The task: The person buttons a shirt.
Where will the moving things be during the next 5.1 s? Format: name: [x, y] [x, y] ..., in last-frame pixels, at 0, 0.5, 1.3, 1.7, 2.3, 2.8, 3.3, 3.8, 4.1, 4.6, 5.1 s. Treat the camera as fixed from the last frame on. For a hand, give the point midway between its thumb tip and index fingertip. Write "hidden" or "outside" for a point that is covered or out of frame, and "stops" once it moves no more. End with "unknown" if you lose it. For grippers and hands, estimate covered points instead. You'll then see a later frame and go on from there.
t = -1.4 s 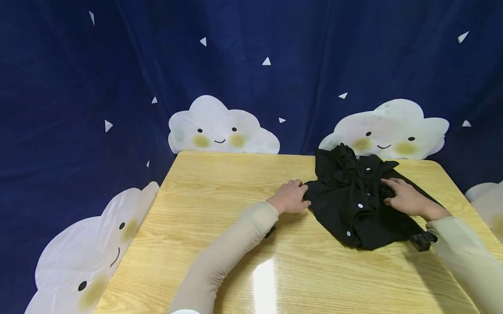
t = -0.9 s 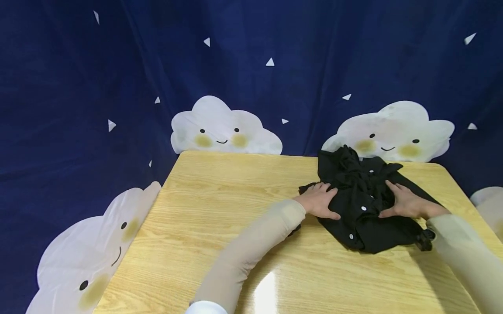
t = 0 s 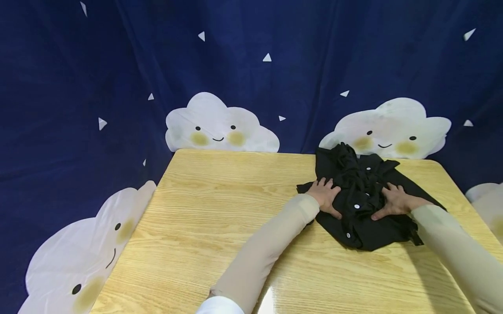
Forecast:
black short-sleeved shirt with white buttons: [363, 199] [362, 200] [355, 202] [345, 202] [334, 201] [324, 201] [315, 201] [307, 200] [301, 200] [293, 198] [291, 199]
right hand: [378, 202] [376, 203] [367, 205] [358, 203] [347, 202] [337, 201] [328, 199] [318, 196] [314, 196] [307, 195] [305, 194]

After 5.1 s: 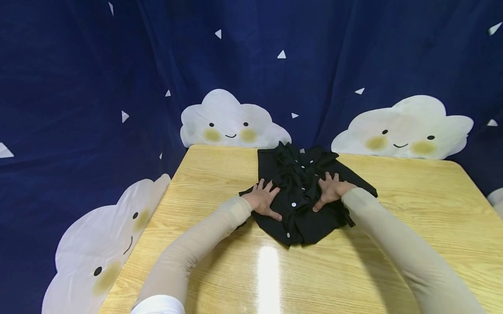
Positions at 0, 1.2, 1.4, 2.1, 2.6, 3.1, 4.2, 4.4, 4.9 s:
black short-sleeved shirt with white buttons: [302, 196] [299, 197] [299, 197] [299, 201] [300, 202] [299, 203] [299, 206] [299, 207] [297, 210]
right hand: [317, 192] [321, 190] [322, 191] [325, 196] stops

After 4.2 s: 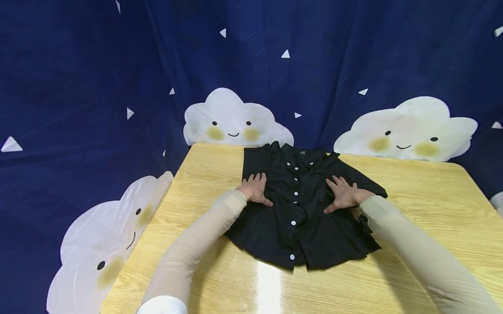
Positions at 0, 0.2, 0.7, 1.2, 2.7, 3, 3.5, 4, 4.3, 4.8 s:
black short-sleeved shirt with white buttons: [300, 206] [300, 207] [299, 210] [299, 210] [300, 215] stops
left hand: [271, 188] [269, 189] [264, 189] [269, 185] [264, 183] [265, 181] [272, 176] [273, 179] [273, 180] [270, 198]
right hand: [327, 194] [328, 195] [329, 194] [331, 192] [341, 189] [342, 188] [326, 181] [322, 179] [322, 180] [329, 197]

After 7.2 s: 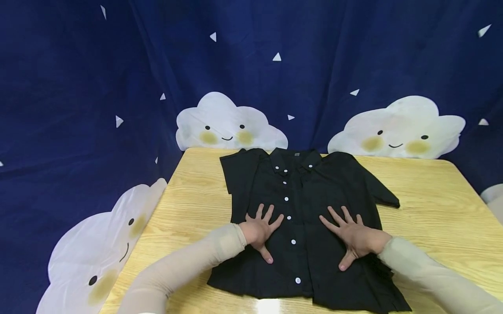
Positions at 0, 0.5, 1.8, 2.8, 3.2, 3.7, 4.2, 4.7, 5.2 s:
left hand: [279, 239] [279, 237] [254, 180] [254, 176] [267, 164] [281, 172] [285, 172] [289, 168] unknown
right hand: [330, 239] [332, 243] [338, 188] [342, 184] [335, 173] [317, 172] [309, 173] [310, 172] [310, 168]

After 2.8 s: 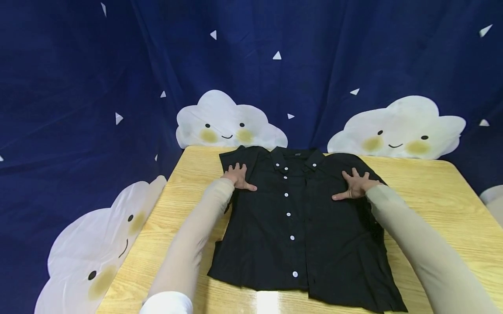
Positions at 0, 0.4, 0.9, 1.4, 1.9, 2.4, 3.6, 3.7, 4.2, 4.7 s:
left hand: [253, 175] [266, 163] [281, 171] [285, 171] [288, 167] unknown
right hand: [341, 183] [334, 173] [316, 171] [309, 172] [309, 171] [309, 167] [303, 167] [301, 168] stops

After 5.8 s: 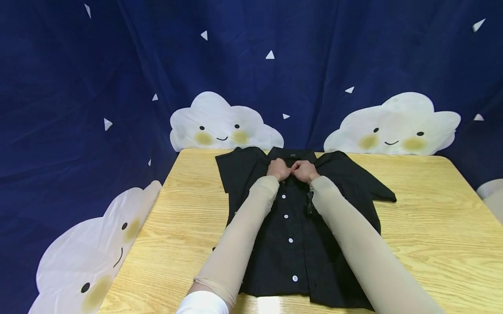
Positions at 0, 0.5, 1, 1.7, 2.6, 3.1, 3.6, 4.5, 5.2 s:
left hand: [291, 172] [288, 172] [287, 172] [289, 173] [285, 172] [285, 180] [286, 182] [291, 184] [294, 183]
right hand: [294, 172] [294, 172] [293, 172] [294, 172] [299, 169] [296, 174] [302, 181] [302, 184] [298, 185]

